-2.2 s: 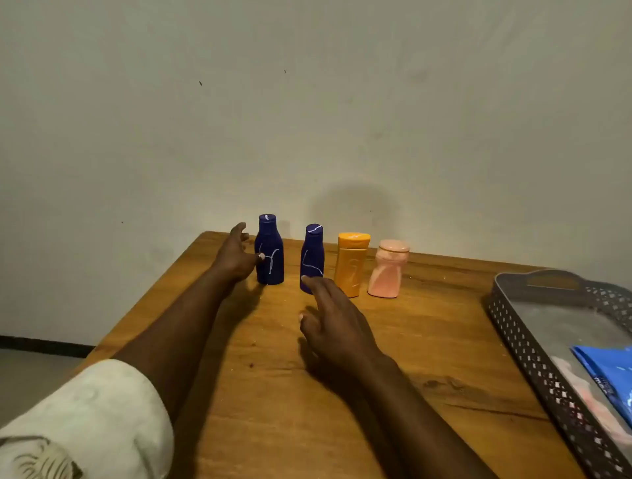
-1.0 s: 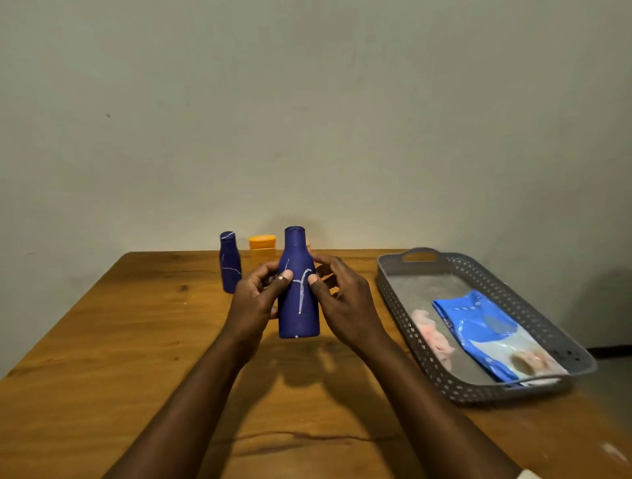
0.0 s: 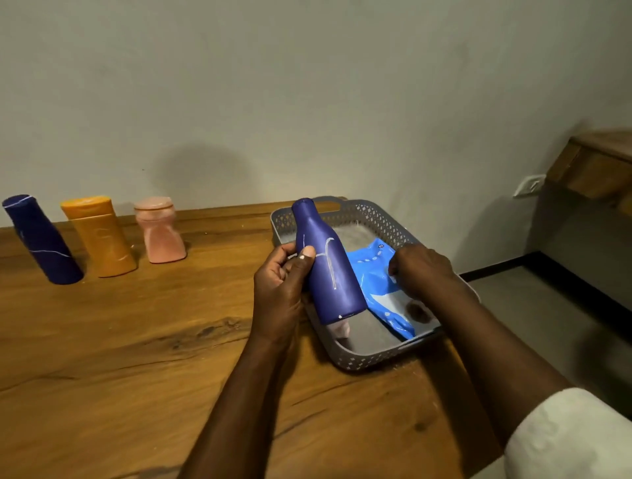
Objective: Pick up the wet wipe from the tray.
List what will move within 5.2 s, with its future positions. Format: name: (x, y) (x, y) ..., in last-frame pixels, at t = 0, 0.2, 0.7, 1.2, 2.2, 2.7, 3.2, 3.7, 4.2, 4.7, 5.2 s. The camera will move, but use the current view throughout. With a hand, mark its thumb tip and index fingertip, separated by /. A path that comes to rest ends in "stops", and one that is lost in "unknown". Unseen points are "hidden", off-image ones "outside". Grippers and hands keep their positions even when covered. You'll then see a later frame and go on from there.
large dark blue bottle: (327, 265) (328, 268) (333, 270) (333, 268) (332, 268) (332, 268) (341, 269) stops
left hand: (310, 250)/(314, 244) (312, 252)/(315, 247) (317, 255)/(321, 249) (318, 254)/(321, 248) (316, 255)/(319, 248) (317, 255)/(319, 248) (328, 256)/(329, 249) stops
right hand: (402, 269)/(396, 263) (400, 270)/(394, 263) (391, 286)/(400, 284) (397, 285)/(395, 283) (402, 277)/(394, 279) (396, 278)/(400, 280) (411, 264)/(409, 269) (403, 255)/(414, 268) (394, 260)/(408, 266) (395, 257)/(406, 264) (397, 257)/(403, 261)

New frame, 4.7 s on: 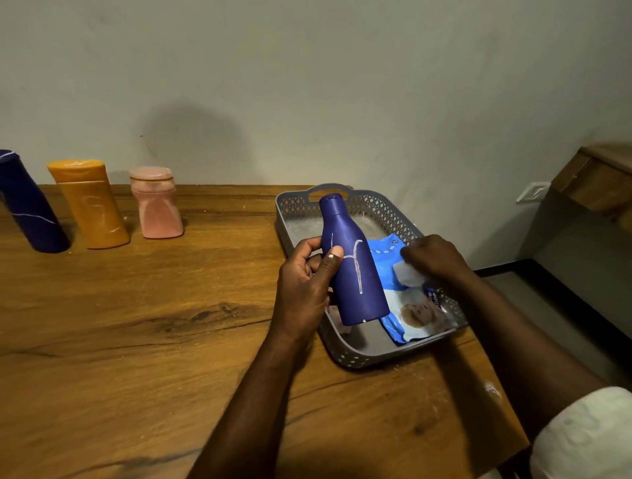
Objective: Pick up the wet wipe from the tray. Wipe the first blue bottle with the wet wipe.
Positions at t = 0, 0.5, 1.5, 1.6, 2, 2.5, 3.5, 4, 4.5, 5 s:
large dark blue bottle: (352, 263) (352, 263) (339, 259) (318, 256) (135, 269) (3, 310) (41, 307) (56, 310) (37, 291) (77, 310)
white wet wipe: (409, 274) (412, 270) (400, 258) (388, 237) (257, 220) (44, 266) outside outside outside (19, 237)
left hand: (339, 248)/(340, 239) (338, 248)/(339, 239) (326, 245)/(329, 236) (311, 242)/(307, 236) (100, 256)/(132, 232) outside/(20, 273) (29, 285)/(65, 271) (8, 276)/(67, 263) outside/(66, 272) (33, 272)/(93, 266)
right hand: (404, 254)/(415, 262) (406, 253)/(411, 259) (407, 250)/(402, 238) (395, 245)/(387, 220) (262, 194)/(257, 181) (49, 262)/(38, 219) (40, 331)/(26, 291) outside (21, 397)/outside (47, 245)/(33, 218)

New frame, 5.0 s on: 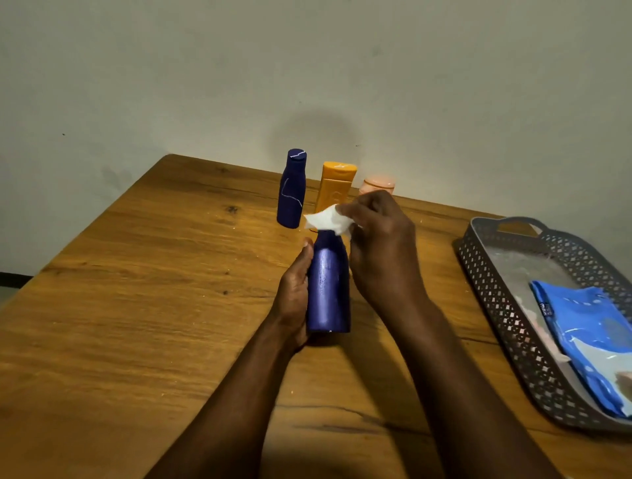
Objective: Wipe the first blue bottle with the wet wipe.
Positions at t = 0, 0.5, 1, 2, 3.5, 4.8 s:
large dark blue bottle: (329, 281) (322, 270) (318, 268) (325, 274) (331, 274) (337, 287)
white wet wipe: (330, 219) (317, 328) (320, 286) (347, 234) (314, 345) (327, 243)
left hand: (315, 244)/(340, 249) (306, 239)/(335, 248) (306, 240)/(336, 254) (321, 247)/(336, 248) (315, 244)/(339, 255) (335, 256)/(348, 250)
right hand: (346, 229)/(341, 207) (334, 343)/(325, 318) (336, 297)/(327, 279) (366, 241)/(361, 224) (326, 365)/(324, 342) (346, 248)/(337, 235)

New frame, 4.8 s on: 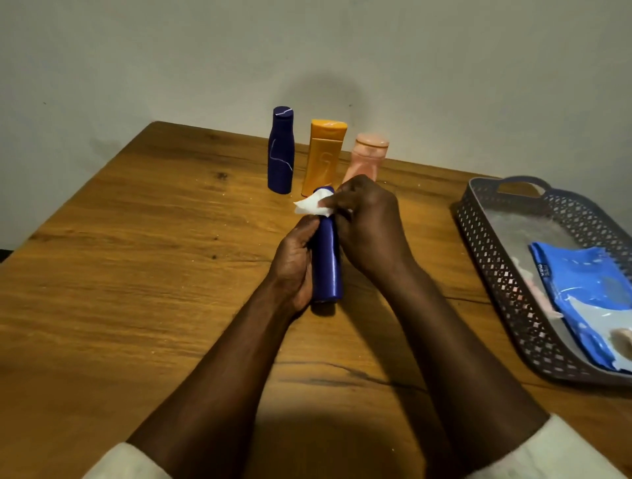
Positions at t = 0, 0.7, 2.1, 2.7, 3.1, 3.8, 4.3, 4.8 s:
large dark blue bottle: (327, 250) (328, 242) (315, 230) (307, 232) (293, 235) (290, 234) (283, 230) (302, 230)
white wet wipe: (315, 203) (349, 194) (324, 275) (325, 263) (320, 273) (322, 267) (318, 265) (312, 266)
left hand: (323, 217)/(339, 212) (321, 211)/(339, 214) (321, 203)/(319, 210) (301, 209)/(323, 225) (271, 201)/(307, 222) (267, 202)/(300, 224) (261, 199)/(293, 215) (292, 209)/(326, 227)
right hand: (334, 208)/(325, 195) (376, 199)/(366, 183) (345, 285)/(335, 265) (341, 268)/(344, 237) (344, 274)/(338, 252) (327, 269)/(330, 245) (319, 274)/(323, 254) (312, 271)/(315, 252)

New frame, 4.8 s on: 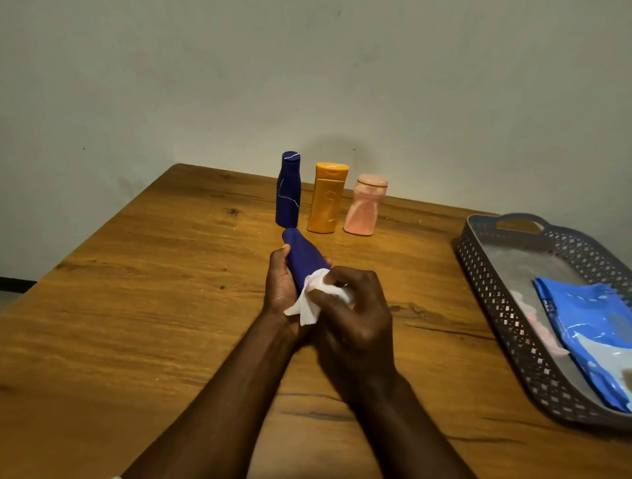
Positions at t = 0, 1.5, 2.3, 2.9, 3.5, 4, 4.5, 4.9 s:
large dark blue bottle: (306, 262) (308, 256) (314, 264) (309, 255) (345, 272) (335, 263) (347, 281) (353, 289)
white wet wipe: (314, 295) (331, 273) (354, 261) (355, 261) (361, 258) (362, 254) (380, 258) (388, 253)
left hand: (296, 242)/(329, 259) (318, 260)/(321, 244) (319, 272)/(325, 252) (316, 271)/(310, 244) (358, 275)/(354, 237) (360, 274)/(341, 231) (370, 276)/(341, 251) (361, 273)/(362, 258)
right hand: (313, 300)/(317, 282) (346, 283)/(335, 262) (369, 274)/(368, 248) (366, 276)/(365, 250) (359, 272)/(362, 244) (373, 268)/(373, 244) (386, 264)/(382, 248) (394, 269)/(390, 252)

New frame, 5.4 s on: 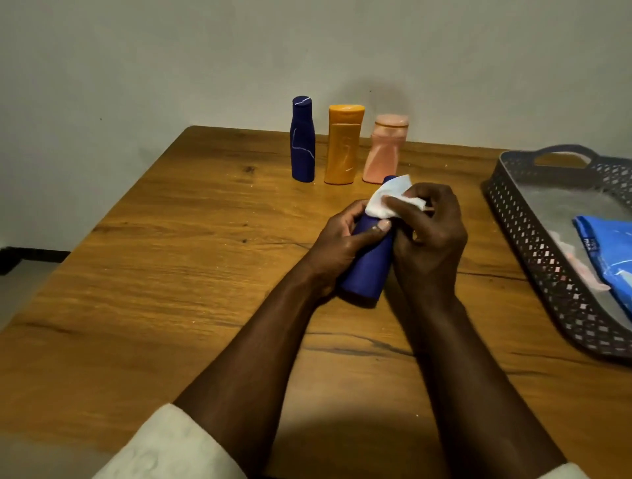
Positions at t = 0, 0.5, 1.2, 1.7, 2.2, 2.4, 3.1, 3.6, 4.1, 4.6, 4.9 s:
large dark blue bottle: (372, 250) (351, 217) (363, 226) (382, 231) (370, 237) (368, 224) (363, 223) (358, 221) (361, 222) (337, 209) (337, 207)
white wet wipe: (391, 198) (395, 197) (408, 195) (407, 195) (393, 200) (403, 199) (408, 198) (400, 198) (403, 196) (336, 265) (371, 182)
left hand: (388, 227)/(391, 205) (349, 192)/(356, 194) (354, 205)/(375, 202) (374, 225)/(380, 205) (391, 232)/(385, 206) (379, 218)/(385, 203) (355, 210)/(367, 199) (377, 218)/(368, 197) (353, 205)/(373, 208) (335, 184)/(350, 192) (325, 178)/(349, 182)
right hand: (398, 216)/(390, 196) (404, 205)/(402, 184) (416, 200)/(420, 180) (413, 204)/(410, 188) (398, 209)/(393, 187) (411, 210)/(411, 186) (417, 205)/(425, 183) (412, 206)/(414, 183) (409, 204)/(411, 184) (328, 285)/(332, 265) (380, 186)/(375, 161)

